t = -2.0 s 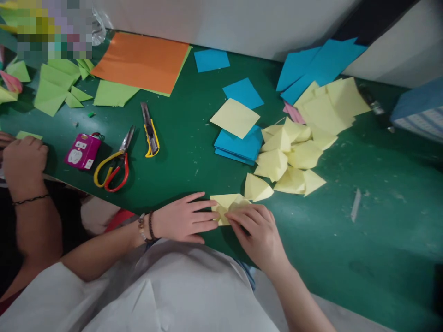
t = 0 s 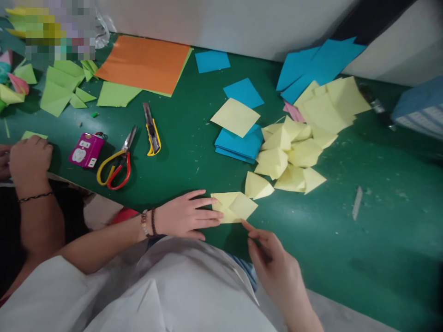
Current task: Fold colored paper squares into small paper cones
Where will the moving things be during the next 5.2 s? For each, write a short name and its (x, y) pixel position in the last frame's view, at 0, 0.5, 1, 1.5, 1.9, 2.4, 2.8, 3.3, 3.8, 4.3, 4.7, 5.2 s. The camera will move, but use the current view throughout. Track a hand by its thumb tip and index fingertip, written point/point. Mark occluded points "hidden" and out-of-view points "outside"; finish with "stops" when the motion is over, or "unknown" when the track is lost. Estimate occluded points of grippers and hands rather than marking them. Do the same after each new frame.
partly folded yellow paper square: (233, 207) (233, 207) (233, 207) (227, 211) (226, 212) (223, 206) stops
left hand: (206, 238)/(220, 222) (206, 240)/(225, 216) (205, 241)/(224, 222) (202, 240)/(211, 222) (205, 241)/(215, 216) (204, 246)/(213, 221) (206, 247)/(223, 223) (206, 247)/(224, 221) (209, 247)/(222, 222) (208, 245)/(222, 221) (209, 247)/(223, 221) (209, 241)/(225, 214)
right hand: (251, 241)/(251, 241) (234, 220)/(234, 226) (250, 223)/(247, 220) (255, 225)/(242, 221) (241, 232)/(232, 231) (233, 214)/(228, 208) (233, 213)/(228, 207) (233, 212)/(227, 203) (247, 222)/(241, 215) (238, 243)/(235, 237) (257, 234)/(257, 228) (216, 224)/(216, 233)

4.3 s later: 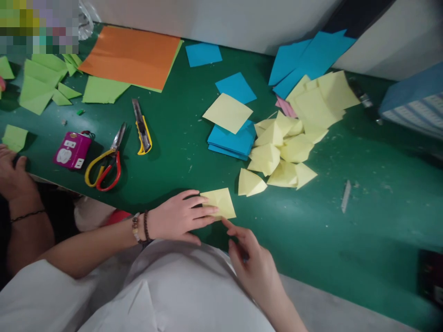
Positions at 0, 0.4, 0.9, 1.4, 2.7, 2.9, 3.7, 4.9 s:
partly folded yellow paper square: (219, 204) (219, 205) (219, 204) (219, 204) (233, 164) (227, 176) (221, 185) (222, 186)
left hand: (203, 244)/(216, 219) (203, 246)/(217, 219) (204, 240)/(219, 212) (203, 239)/(219, 212) (230, 166)/(225, 135) (226, 181)/(230, 155) (232, 190)/(223, 180) (232, 167)/(222, 181)
right hand: (232, 241)/(229, 234) (250, 231)/(251, 225) (210, 223)/(210, 231) (213, 224)/(213, 231) (244, 174)/(255, 154) (241, 184)/(246, 165) (241, 183)/(244, 167) (243, 183)/(249, 167)

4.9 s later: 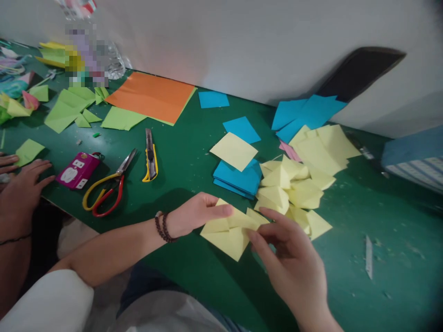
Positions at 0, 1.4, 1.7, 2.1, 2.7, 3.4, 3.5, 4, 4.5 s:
partly folded yellow paper square: (228, 230) (240, 219) (244, 209) (254, 222) (244, 230) (244, 233) (244, 227) stops
left hand: (241, 211)/(228, 223) (240, 208)/(235, 212) (237, 200)/(234, 208) (242, 238)/(240, 223) (247, 235)/(237, 214) (232, 223)/(230, 225) (232, 219)/(230, 223) (231, 212)/(229, 212) (230, 210)/(226, 205)
right hand: (252, 230)/(258, 212) (265, 223)/(268, 200) (258, 227)/(277, 200) (275, 221)/(275, 203) (267, 230)/(266, 252) (264, 231)/(257, 214) (267, 233)/(263, 207) (267, 227)/(272, 205) (245, 229)/(273, 197)

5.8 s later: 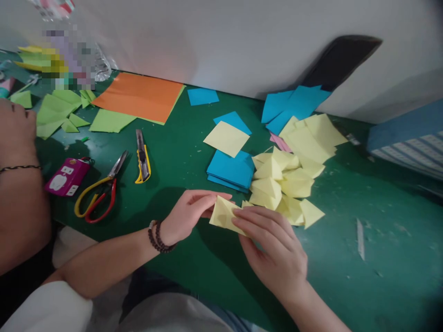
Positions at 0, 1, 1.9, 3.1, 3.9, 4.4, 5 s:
partly folded yellow paper square: (230, 216) (240, 218) (234, 228) (234, 229) (239, 221) (240, 227) (249, 221)
left hand: (219, 193)/(232, 197) (224, 193)/(228, 192) (229, 208)/(226, 206) (227, 213)/(230, 197) (225, 233)/(249, 198) (222, 224)/(257, 199) (238, 230)/(233, 191)
right hand: (243, 225)/(232, 222) (253, 221)/(268, 202) (244, 224)/(242, 224) (243, 228)/(235, 221) (243, 217)/(242, 208) (240, 220)/(238, 212) (252, 214)/(250, 209)

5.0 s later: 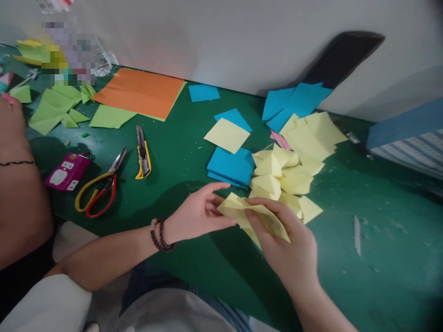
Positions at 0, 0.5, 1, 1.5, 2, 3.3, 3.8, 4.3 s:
partly folded yellow paper square: (248, 216) (245, 216) (242, 218) (238, 209) (249, 221) (238, 230) (238, 231) (242, 219)
left hand: (237, 224)/(233, 187) (233, 218)/(237, 203) (229, 212)/(230, 205) (221, 203)/(224, 183) (222, 210)/(233, 206) (225, 210)/(237, 207) (228, 207)/(235, 208) (228, 212)/(243, 206)
right hand: (251, 209)/(250, 204) (248, 215)/(242, 209) (244, 212)/(242, 199) (251, 221)/(263, 185) (247, 215)/(253, 201) (258, 227)/(242, 220) (255, 226)/(241, 205) (258, 217)/(244, 205)

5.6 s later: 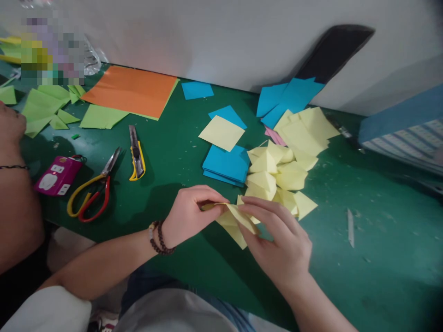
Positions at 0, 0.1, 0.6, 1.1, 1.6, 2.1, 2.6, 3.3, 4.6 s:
partly folded yellow paper square: (233, 219) (234, 218) (233, 218) (236, 225) (230, 198) (236, 205) (237, 213) (233, 211) (222, 206)
left hand: (221, 203)/(230, 205) (220, 200)/(226, 201) (219, 206)/(228, 206) (226, 209)/(227, 215) (216, 188)/(212, 196) (221, 192)/(221, 196) (230, 223)/(236, 202) (229, 222)/(231, 204) (223, 203)/(223, 192)
right hand: (241, 216)/(240, 210) (233, 230)/(237, 206) (238, 211)/(238, 205) (241, 212)/(238, 209) (242, 211)/(245, 190) (226, 216)/(243, 186) (244, 207)/(245, 192) (233, 217)/(236, 204) (248, 217)/(231, 213)

